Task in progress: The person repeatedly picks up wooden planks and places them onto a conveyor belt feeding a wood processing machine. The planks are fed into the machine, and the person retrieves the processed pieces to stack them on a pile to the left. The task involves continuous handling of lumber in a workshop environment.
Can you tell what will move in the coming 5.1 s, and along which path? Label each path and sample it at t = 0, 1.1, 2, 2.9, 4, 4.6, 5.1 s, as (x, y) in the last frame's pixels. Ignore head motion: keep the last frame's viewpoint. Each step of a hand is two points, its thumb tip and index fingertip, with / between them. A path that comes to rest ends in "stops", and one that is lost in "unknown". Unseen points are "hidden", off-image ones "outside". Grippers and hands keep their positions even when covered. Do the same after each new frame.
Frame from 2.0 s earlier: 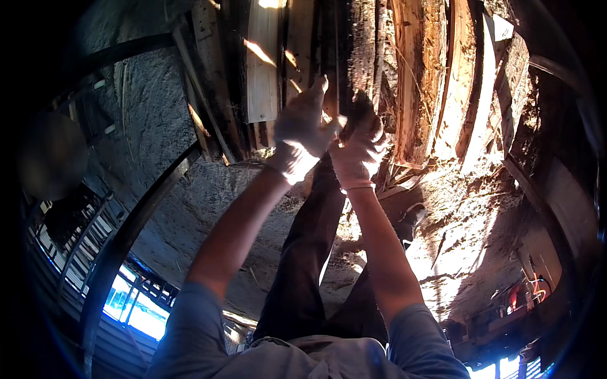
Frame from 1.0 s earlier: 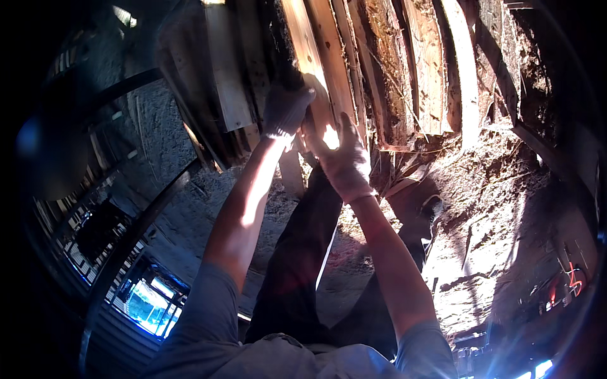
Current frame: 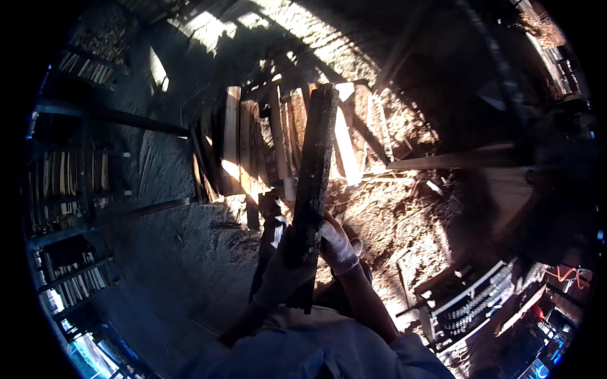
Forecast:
pale bark-edged wooden plank: (320, 175) (501, 287) (536, 232) (550, 247) (550, 247) (550, 247) hidden
knotted wooden plank: (307, 180) (349, 166) hidden (336, 227) (534, 295) (546, 264) (532, 215)
left hand: (314, 265)/(294, 226) (301, 318)/(304, 257) (282, 261)/(275, 236) (318, 326)/(298, 287) (492, 333)/(491, 314) (435, 293)/(435, 275) (312, 289)/(312, 291)
right hand: (326, 224)/(306, 208) outside/(445, 306) (544, 234)/(535, 238) (491, 281)/(509, 291) (529, 330)/(533, 301) (548, 275)/(535, 269) (537, 221)/(528, 227)

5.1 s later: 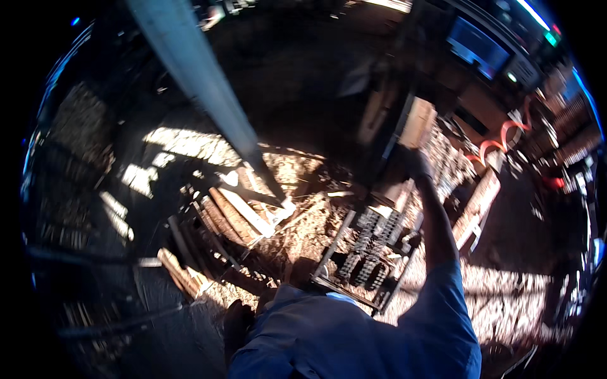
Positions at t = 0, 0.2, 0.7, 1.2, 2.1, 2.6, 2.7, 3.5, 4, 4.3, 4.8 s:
wide bark-edged wooden plank: hidden hidden hidden hidden (208, 247) (208, 252) (209, 250) (226, 248) (224, 226) (213, 223) (199, 200)
long narrow wooden plank: hidden hidden hidden (186, 244) (202, 254) (195, 251) (196, 251) (208, 242) (200, 231) (191, 211) (179, 192)
left hand: (244, 305)/(246, 307) (243, 292)/(247, 294) (232, 306)/(236, 306) (224, 288)/(228, 292) (222, 283)/(224, 288) (206, 272)/(206, 275) (205, 266)/(200, 269) (229, 261)/(235, 259) (208, 248)/(219, 247) (200, 236)/(211, 231) (192, 226)/(200, 220)
right hand: (405, 147)/(410, 158) (406, 148)/(417, 157) (395, 176)/(417, 162) (268, 265)/(274, 249) (210, 258)/(215, 255) (203, 255)/(209, 256) (204, 255)/(213, 255) (228, 267)/(237, 258) (237, 269)/(241, 254) (228, 276)/(235, 252) (222, 261)/(236, 241)

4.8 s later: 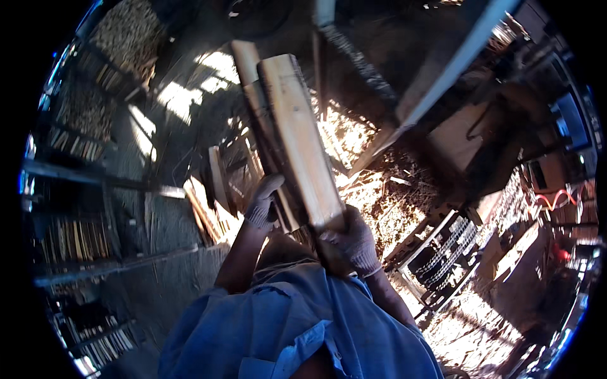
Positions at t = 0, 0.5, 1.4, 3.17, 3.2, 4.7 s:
wide bark-edged wooden plank: (301, 152) (523, 214) (494, 179) hidden hidden hidden
long narrow wooden plank: (263, 133) (252, 166) (262, 187) (500, 180) (501, 186) hidden
left hand: (275, 180)/(283, 174) (261, 190)/(277, 184) (285, 276)/(279, 242) (338, 261)/(329, 241) (333, 261)/(324, 242) (246, 213)/(242, 213)
right hand: (318, 236)/(334, 212) (463, 264)/(482, 259) (493, 171)/(491, 179) (503, 190)/(517, 192) (497, 198)/(512, 197) (245, 204)/(248, 203)

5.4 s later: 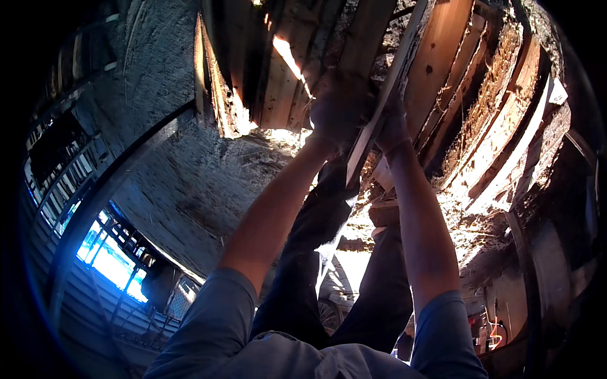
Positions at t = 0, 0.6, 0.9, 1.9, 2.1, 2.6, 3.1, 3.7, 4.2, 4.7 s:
dark bark-covered wooden slab: (392, 85) (445, 144) (520, 283) outside (500, 375) (498, 373) hidden hidden hidden hidden
thick pale wooden slab: hidden hidden hidden hidden hidden hidden hidden (308, 32) (334, 34) (383, 116)
knotty tan wooden slab: hidden hidden hidden hidden hidden hidden hidden (280, 36) (291, 25) (347, 89)
left hand: (361, 98)/(344, 77) (406, 280)/(407, 238) (413, 361)/(435, 344) outside outside (333, 369)/(336, 367) (333, 362)/(330, 344) (280, 162)/(257, 121) (302, 72)/(266, 51) (346, 144)/(342, 119)
right hand: (401, 86)/(372, 89) (439, 200)/(404, 195) (470, 335)/(453, 316) outside outside/(495, 371) (506, 369)/(511, 368) outside (332, 141)/(341, 125) (329, 57)/(316, 58) (366, 138)/(363, 134)

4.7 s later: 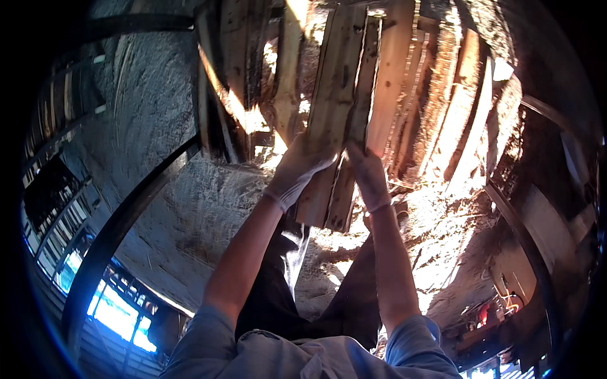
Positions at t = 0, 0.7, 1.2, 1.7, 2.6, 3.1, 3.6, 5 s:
thick pale wooden slab: (358, 123) (513, 337) outside hidden outside (514, 371) (515, 356) (521, 342)
knotty tan wooden slab: (330, 109) (482, 288) (522, 377) hidden (525, 362) (439, 339) outside (458, 373)
left hand: (334, 152)/(327, 135) (423, 301)/(424, 283) (461, 370)/(474, 357) (477, 378)/(488, 370) (471, 369)/(489, 354) (389, 338)/(391, 321) (407, 366)/(402, 352) (425, 375)/(409, 364)
right hand: (348, 145)/(345, 144) (454, 320)/(453, 315) outside/(478, 357) outside outside (520, 365)/(527, 362) (517, 339)/(516, 335) (537, 329)/(532, 318)

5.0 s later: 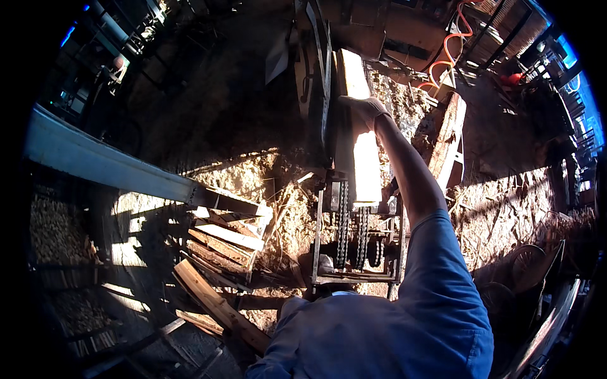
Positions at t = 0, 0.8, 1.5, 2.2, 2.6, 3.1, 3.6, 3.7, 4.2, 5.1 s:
thick pale wooden slab: (358, 128) (349, 115) (349, 112) (352, 144) (352, 144) hidden hidden hidden hidden hidden
knotty tan wooden slab: (220, 305) (221, 311) (224, 290) (301, 201) (346, 184) (359, 113) (378, 90) (374, 107) hidden hidden
left hand: (234, 319)/(235, 322) (239, 327)/(237, 328) (234, 322)/(232, 323) (276, 298)/(254, 275) (320, 279)/(297, 253) (263, 295)/(251, 279) (261, 326)/(263, 327) (259, 327)/(259, 326) (248, 336)/(247, 334) (217, 322)/(212, 327)
right hand: (342, 102)/(352, 110) (348, 96)/(358, 87) (350, 90)/(357, 92) (270, 255)/(265, 245) (323, 222)/(328, 207) (355, 107)/(361, 105) (363, 105)/(364, 103) (370, 110)/(373, 101) (285, 264)/(282, 247) (212, 318)/(216, 311)

